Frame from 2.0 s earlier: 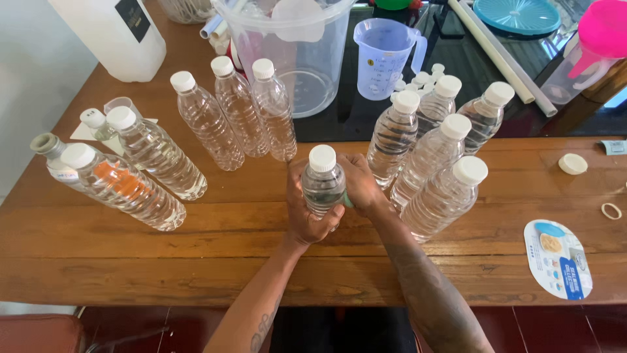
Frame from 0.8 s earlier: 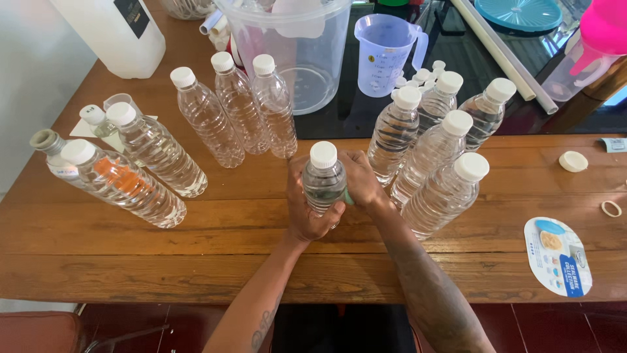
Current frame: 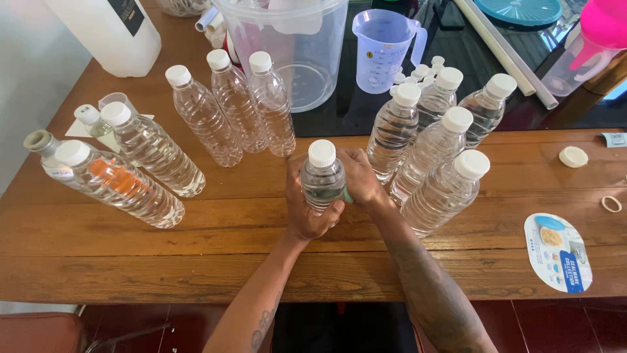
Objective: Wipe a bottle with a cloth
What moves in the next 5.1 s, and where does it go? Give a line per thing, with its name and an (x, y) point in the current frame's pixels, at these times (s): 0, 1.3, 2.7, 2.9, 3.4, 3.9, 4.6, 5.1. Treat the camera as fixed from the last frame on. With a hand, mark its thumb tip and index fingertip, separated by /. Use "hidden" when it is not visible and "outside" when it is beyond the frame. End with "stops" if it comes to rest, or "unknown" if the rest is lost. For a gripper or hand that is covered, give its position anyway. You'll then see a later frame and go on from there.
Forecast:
clear water bottle with white cap: (322, 178) (322, 179) (280, 168) (322, 191) (282, 170) (338, 196) (311, 174) (333, 210)
green cloth: (348, 195) (347, 196) (303, 174) (320, 167) (296, 168) (353, 151) (330, 170) (382, 152)
left hand: (343, 203)/(319, 164) (343, 203)/(318, 165) (343, 192)/(323, 157) (334, 191)/(319, 159) (354, 197)/(342, 159) (347, 198)/(353, 171) (306, 161)/(313, 132) (344, 254)/(360, 210)
right hand: (330, 152)/(337, 174) (329, 154)/(332, 173) (308, 177)/(300, 153) (320, 176)/(320, 139) (296, 185)/(294, 143) (362, 153)/(357, 111) (331, 166)/(342, 127) (370, 157)/(367, 112)

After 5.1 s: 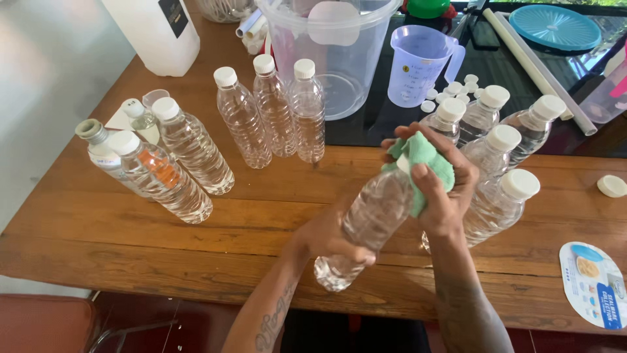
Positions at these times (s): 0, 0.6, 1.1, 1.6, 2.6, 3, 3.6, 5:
clear water bottle with white cap: (370, 221) (362, 212) (356, 193) (366, 175) (338, 163) (373, 183) (372, 214) (345, 182)
green cloth: (427, 167) (406, 167) (387, 159) (386, 182) (364, 193) (390, 180) (435, 175) (363, 195)
left hand: (377, 266)/(395, 223) (381, 260)/(397, 198) (380, 218)/(361, 178) (358, 180)/(364, 159) (348, 180)/(322, 147) (391, 249)/(382, 173) (361, 272)/(383, 207) (359, 224)/(354, 159)
right hand: (416, 170)/(413, 125) (401, 171)/(391, 134) (390, 156)/(392, 113) (387, 184)/(399, 140) (363, 195)/(367, 151) (389, 193)/(419, 144) (445, 181)/(441, 149) (370, 209)/(377, 157)

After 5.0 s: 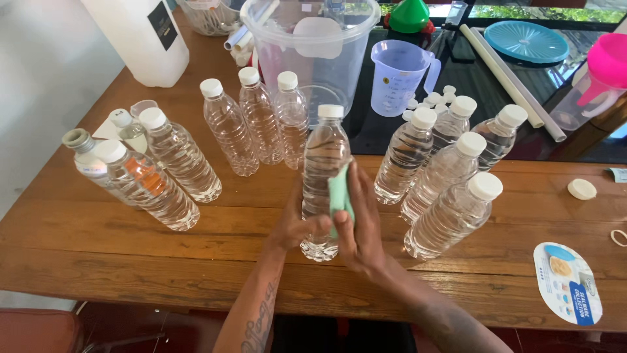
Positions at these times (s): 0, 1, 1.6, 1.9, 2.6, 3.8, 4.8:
clear water bottle with white cap: (324, 183) (345, 220) (319, 179) (339, 175) (338, 214) (322, 166) (303, 167)
green cloth: (340, 195) (406, 178) (334, 199) (326, 203) (410, 177) (331, 203) (323, 204)
left hand: (338, 224)/(334, 163) (337, 270)/(358, 229) (327, 196)/(318, 170) (331, 199)/(336, 169) (326, 271)/(346, 223) (329, 206)/(329, 162) (301, 182)/(313, 175)
right hand: (347, 208)/(352, 159) (403, 177)/(403, 145) (340, 204)/(343, 160) (330, 217)/(329, 180) (427, 180)/(414, 153) (332, 212)/(338, 168) (329, 209)/(333, 162)

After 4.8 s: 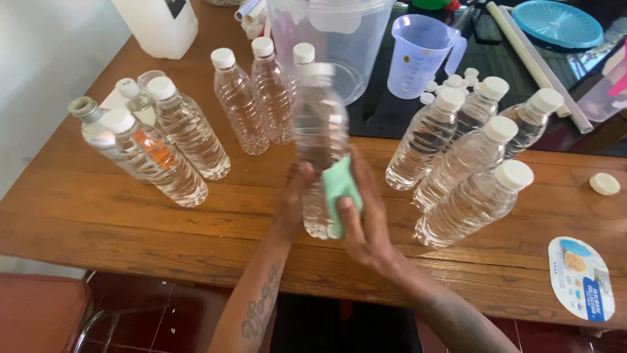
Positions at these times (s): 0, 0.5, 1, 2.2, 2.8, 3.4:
clear water bottle with white cap: (320, 150) (346, 173) (301, 144) (329, 155) (354, 172) (353, 199)
green cloth: (341, 190) (373, 172) (337, 196) (354, 185) (382, 175) (422, 166)
left hand: (316, 166)/(329, 160) (374, 224)/(357, 160) (303, 156)/(306, 149) (340, 173)/(330, 148) (367, 221)/(361, 170) (339, 232)/(352, 189)
right hand: (347, 195)/(353, 146) (375, 177)/(382, 137) (333, 210)/(339, 167) (348, 181)/(346, 146) (389, 175)/(401, 137) (419, 164)/(412, 132)

